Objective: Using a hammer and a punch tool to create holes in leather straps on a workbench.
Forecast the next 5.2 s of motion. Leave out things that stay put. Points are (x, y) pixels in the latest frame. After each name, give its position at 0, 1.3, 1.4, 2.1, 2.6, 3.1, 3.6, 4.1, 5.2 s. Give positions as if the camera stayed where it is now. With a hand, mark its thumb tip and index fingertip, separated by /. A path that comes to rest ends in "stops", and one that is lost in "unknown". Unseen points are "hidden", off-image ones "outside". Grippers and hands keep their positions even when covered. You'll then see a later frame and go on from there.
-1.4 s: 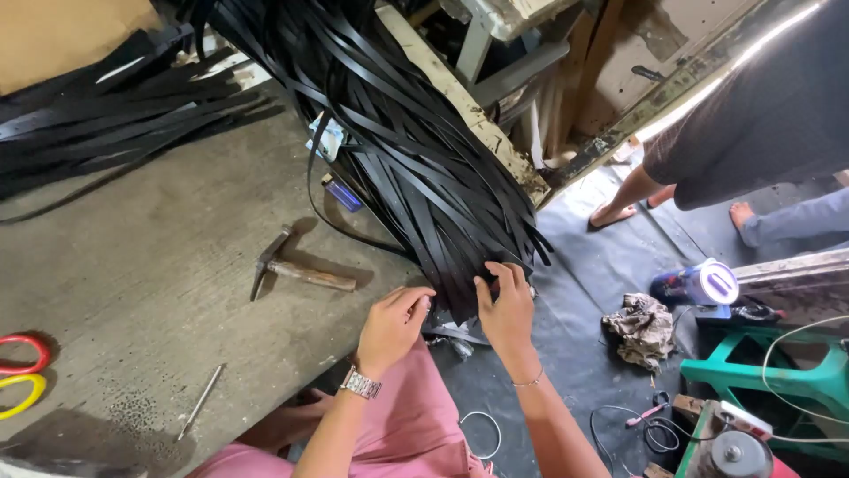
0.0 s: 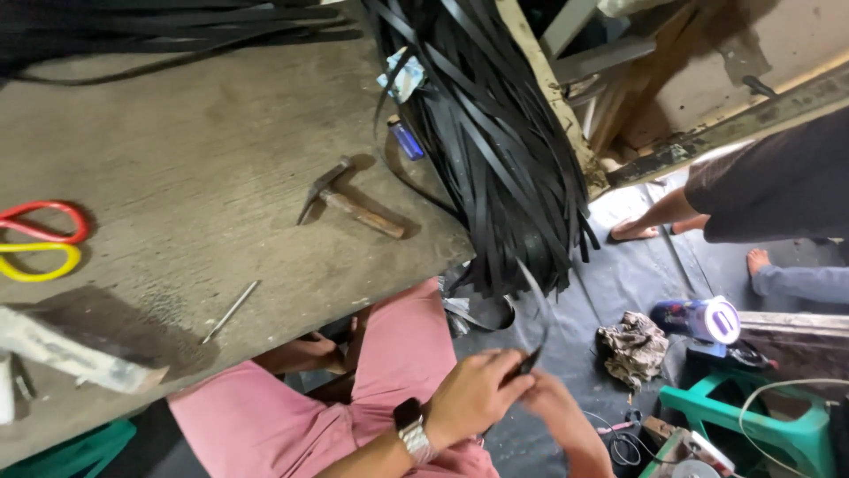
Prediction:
black leather strap: (540, 308) (211, 181) (241, 176) (182, 182) (220, 168) (194, 171) (166, 172) (134, 186) (145, 183)
thin silver hole punch: (231, 311) (231, 311) (231, 311) (231, 311) (231, 311) (234, 300) (235, 290) hidden (212, 279)
left hand: (530, 377)/(521, 369) (236, 209)/(231, 209) (222, 233)/(226, 226) (284, 309)/(296, 333) (281, 333)/(285, 330) (237, 314)/(238, 310) (233, 306)/(228, 302) (248, 311)/(232, 305) (222, 280)/(224, 273)
right hand: (514, 393)/(510, 388) (300, 312)/(301, 333) (292, 284)/(287, 300) (260, 289)/(246, 284) (259, 278)/(242, 249) (261, 304)/(244, 257) (261, 321)/(246, 267) (262, 323)/(241, 271) (251, 321)/(238, 266)

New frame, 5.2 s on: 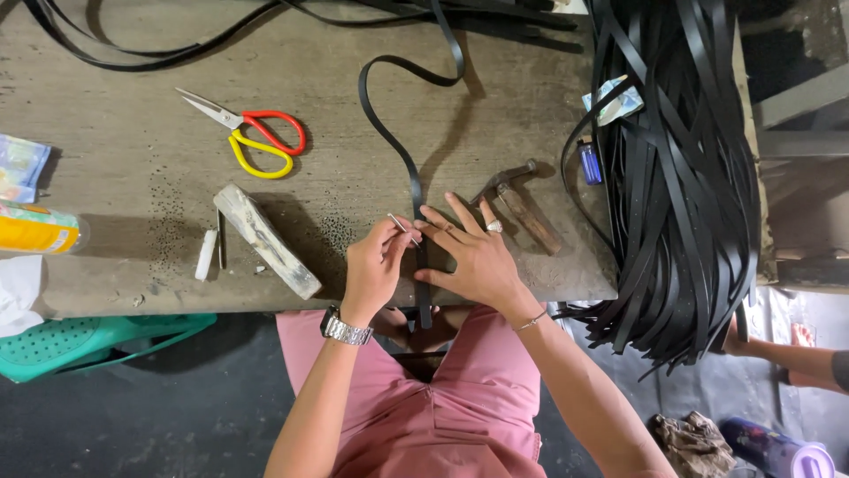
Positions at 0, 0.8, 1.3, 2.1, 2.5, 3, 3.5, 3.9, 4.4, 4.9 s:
black leather strap: (379, 127) (376, 128) (376, 127) (375, 128) (373, 127) (373, 127) (372, 127) (365, 125) (346, 131) (335, 134)
thin silver hole punch: (403, 228) (410, 233) (410, 233) (412, 233) (412, 233) (411, 234) (415, 235) (422, 238) stops
wooden-handled hammer: (519, 206) (519, 206) (519, 206) (519, 206) (519, 206) (519, 206) (519, 206) (519, 206) (518, 204) (496, 237)
left hand: (405, 231)/(409, 226) (412, 233)/(419, 233) (415, 233)/(420, 236) (416, 236)/(423, 240) (416, 236)/(424, 239) (416, 236)/(425, 242) (417, 237)/(426, 243) (422, 239)/(431, 248) stops
right hand: (411, 276)/(418, 224) (411, 275)/(417, 224) (411, 276)/(416, 222) (411, 276)/(417, 224) (413, 277)/(417, 225) (412, 276)/(415, 224) (412, 277)/(415, 222) (419, 282)/(420, 227) (511, 227)/(535, 203) (493, 267)/(506, 271)

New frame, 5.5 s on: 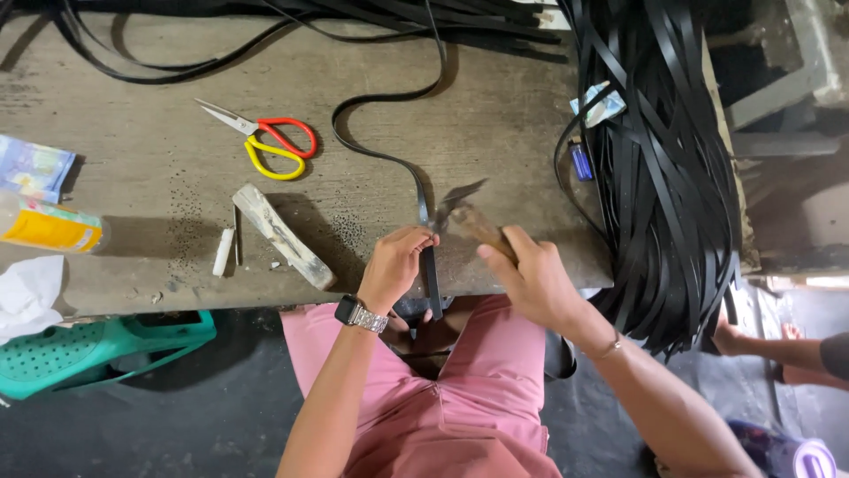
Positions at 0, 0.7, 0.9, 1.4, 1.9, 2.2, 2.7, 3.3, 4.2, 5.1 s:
thin silver hole punch: (432, 238) (422, 223) (394, 211) (415, 220) (422, 225) (428, 232) (432, 236) (430, 232) (409, 221) (419, 224)
wooden-handled hammer: (479, 227) (513, 196) (513, 196) (513, 196) (513, 196) (509, 193) (474, 232) (505, 210) (510, 200) (510, 200)
left hand: (422, 238)/(435, 245) (424, 230)/(430, 234) (393, 213)/(404, 215) (418, 222)/(426, 229) (420, 228)/(430, 235) (419, 232)/(433, 240) (419, 236)/(427, 243) (420, 235)/(433, 239) (404, 217)/(417, 222) (418, 226)/(427, 236)
right hand: (482, 249)/(507, 262) (424, 255)/(431, 225) (422, 262)/(432, 233) (424, 266)/(431, 234) (428, 268)/(434, 235) (502, 209)/(521, 195) (471, 255)/(485, 248) (494, 227)/(512, 211) (421, 267)/(429, 234) (421, 270)/(431, 238)

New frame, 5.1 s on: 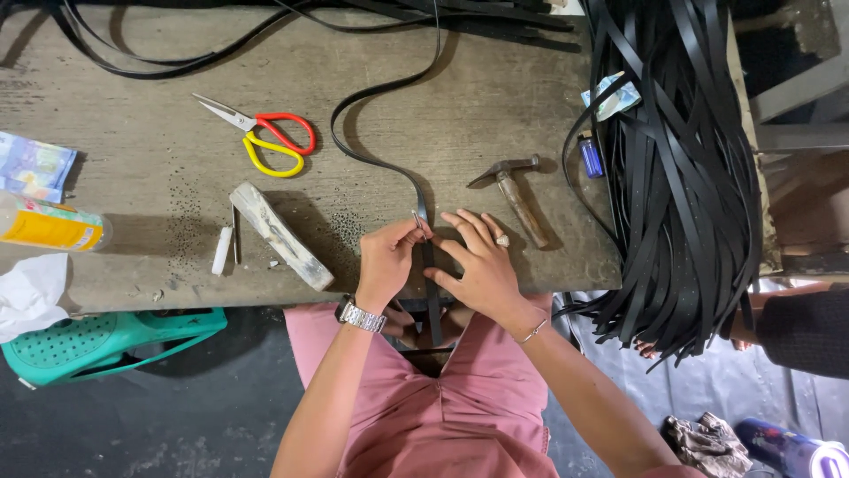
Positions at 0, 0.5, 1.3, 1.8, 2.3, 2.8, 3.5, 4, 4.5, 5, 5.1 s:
thin silver hole punch: (421, 224) (425, 231) (427, 235) (429, 229) (394, 211) (414, 220) (422, 226) stops
wooden-handled hammer: (516, 199) (516, 196) (461, 240) (513, 195) (519, 196) (519, 196) (519, 196) (487, 227) (465, 230) (515, 193) (520, 197)
left hand: (420, 226)/(429, 237) (416, 235)/(434, 237) (419, 239)/(435, 240) (419, 237)/(436, 233) (391, 213)/(404, 216) (415, 221)/(424, 229) (415, 231)/(428, 233) stops
right hand: (422, 271)/(434, 238) (515, 217)/(535, 197) (465, 274)/(477, 237) (518, 216)/(520, 191) (428, 259)/(430, 231) (428, 267)/(435, 243) (490, 225)/(524, 191) (485, 248)/(505, 244) (467, 254)/(487, 240) (513, 216)/(529, 185) (472, 226)/(474, 203)

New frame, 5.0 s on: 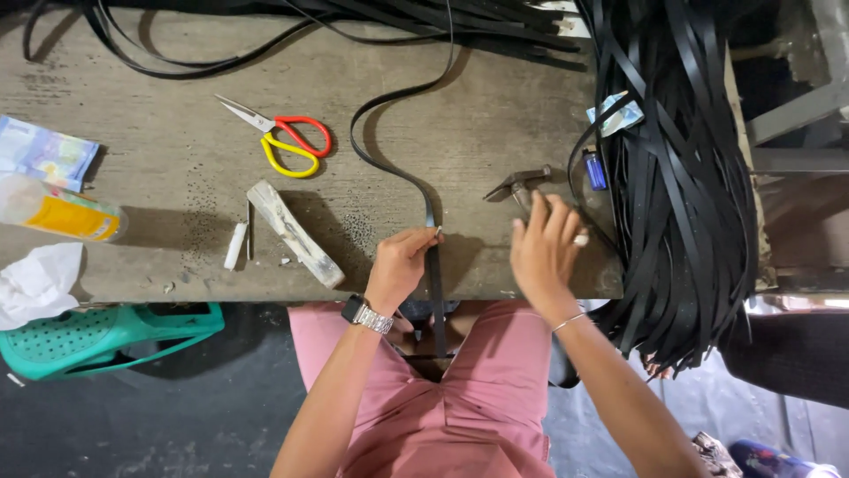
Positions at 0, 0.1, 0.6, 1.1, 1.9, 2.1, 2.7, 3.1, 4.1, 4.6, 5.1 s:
thin silver hole punch: (438, 231) (437, 232) (409, 223) (423, 226) (426, 229) (426, 229) (427, 230) (431, 231) (439, 240) stops
wooden-handled hammer: (525, 200) (530, 204) (530, 204) (530, 204) (530, 204) (530, 204) (530, 204) (530, 204) (515, 246) (525, 208) (527, 207)
left hand: (427, 238)/(443, 236) (429, 239)/(444, 237) (406, 221)/(414, 222) (422, 230)/(431, 235) (426, 231)/(432, 236) (428, 234)/(433, 237) (429, 234)/(435, 237) (429, 237)/(435, 240) (431, 246)/(440, 247) stops
right hand: (519, 226)/(536, 196) (480, 234)/(483, 211) (434, 276)/(439, 246) (433, 291)/(439, 249) (437, 277)/(439, 249) (436, 277)/(439, 249) (437, 277)/(440, 249) (449, 263)/(455, 242) (513, 272)/(527, 255) (526, 229)/(542, 207) (434, 264)/(440, 239)

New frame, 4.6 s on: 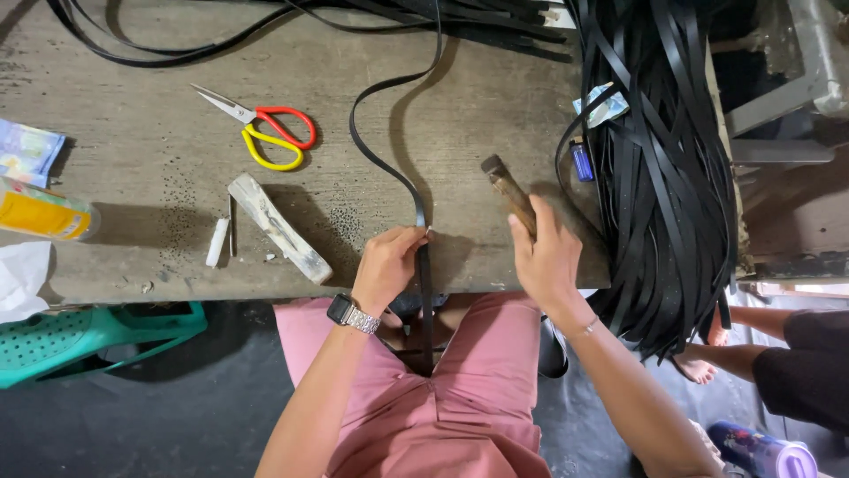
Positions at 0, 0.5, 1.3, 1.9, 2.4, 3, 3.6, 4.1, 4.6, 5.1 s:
black leather strap: (357, 141) (356, 140) (366, 141) (370, 141) (379, 140) (379, 143) (386, 139) (397, 141) (380, 142) (404, 142)
thin silver hole punch: (427, 231) (429, 235) (411, 222) (415, 225) (421, 227) (423, 228) (425, 228) (413, 222) (410, 220) (398, 217)
wooden-handled hammer: (513, 198) (515, 197) (515, 197) (515, 197) (516, 192) (506, 240) (511, 194) stops
left hand: (421, 237)/(428, 237) (422, 238)/(428, 238) (412, 223)/(419, 230) (414, 229)/(423, 233) (411, 235)/(426, 232) (412, 235)/(424, 241) (420, 234)/(427, 239) (413, 228)/(419, 232) (413, 223)/(421, 228) (398, 220)/(409, 224)
right hand: (514, 219)/(530, 197) (423, 257)/(428, 231) (424, 267)/(430, 248) (425, 267)/(433, 250) (516, 211)/(533, 204) (503, 265)/(515, 258) (511, 214)/(524, 195) (418, 256)/(422, 226) (415, 267)/(425, 229) (416, 267)/(421, 230)

